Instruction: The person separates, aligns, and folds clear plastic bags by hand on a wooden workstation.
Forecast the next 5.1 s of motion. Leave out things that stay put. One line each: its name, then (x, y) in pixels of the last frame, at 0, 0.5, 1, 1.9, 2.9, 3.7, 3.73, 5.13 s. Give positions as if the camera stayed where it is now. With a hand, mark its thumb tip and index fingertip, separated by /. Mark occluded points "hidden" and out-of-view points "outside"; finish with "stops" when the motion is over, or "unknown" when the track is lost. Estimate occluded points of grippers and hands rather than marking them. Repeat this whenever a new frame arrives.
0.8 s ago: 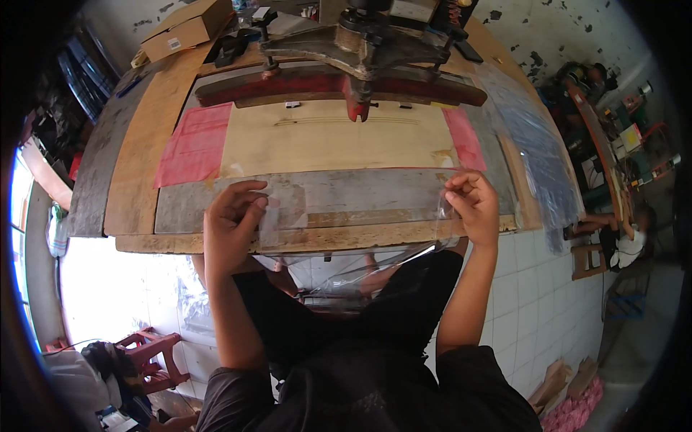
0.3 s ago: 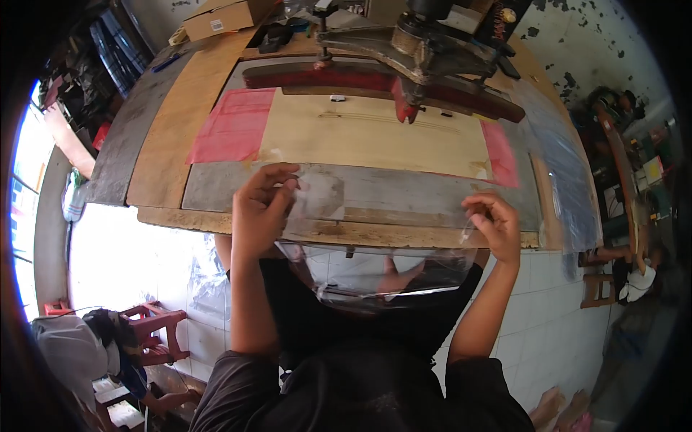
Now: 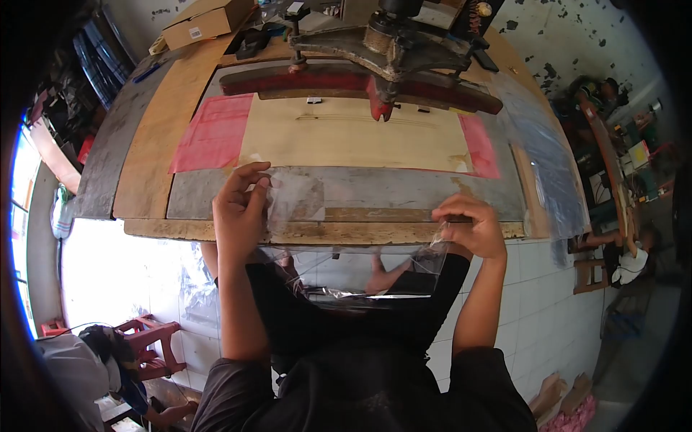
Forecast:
clear plastic bag: (353, 238) (348, 244) (346, 245) (363, 250) (364, 248) (365, 247) (363, 248) (362, 239)
left hand: (264, 182)/(267, 167) (259, 181)/(264, 165) (259, 181)/(265, 166) (291, 202)/(285, 177) (264, 184)/(267, 173) (270, 185)/(270, 165) (271, 186)/(270, 166) (283, 199)/(281, 179)
right hand: (439, 235)/(437, 212) (440, 240)/(438, 215) (439, 249)/(433, 227) (455, 216)/(459, 210) (456, 212)/(452, 211) (464, 194)/(461, 192) (463, 194)/(461, 193) (469, 191)/(466, 188)

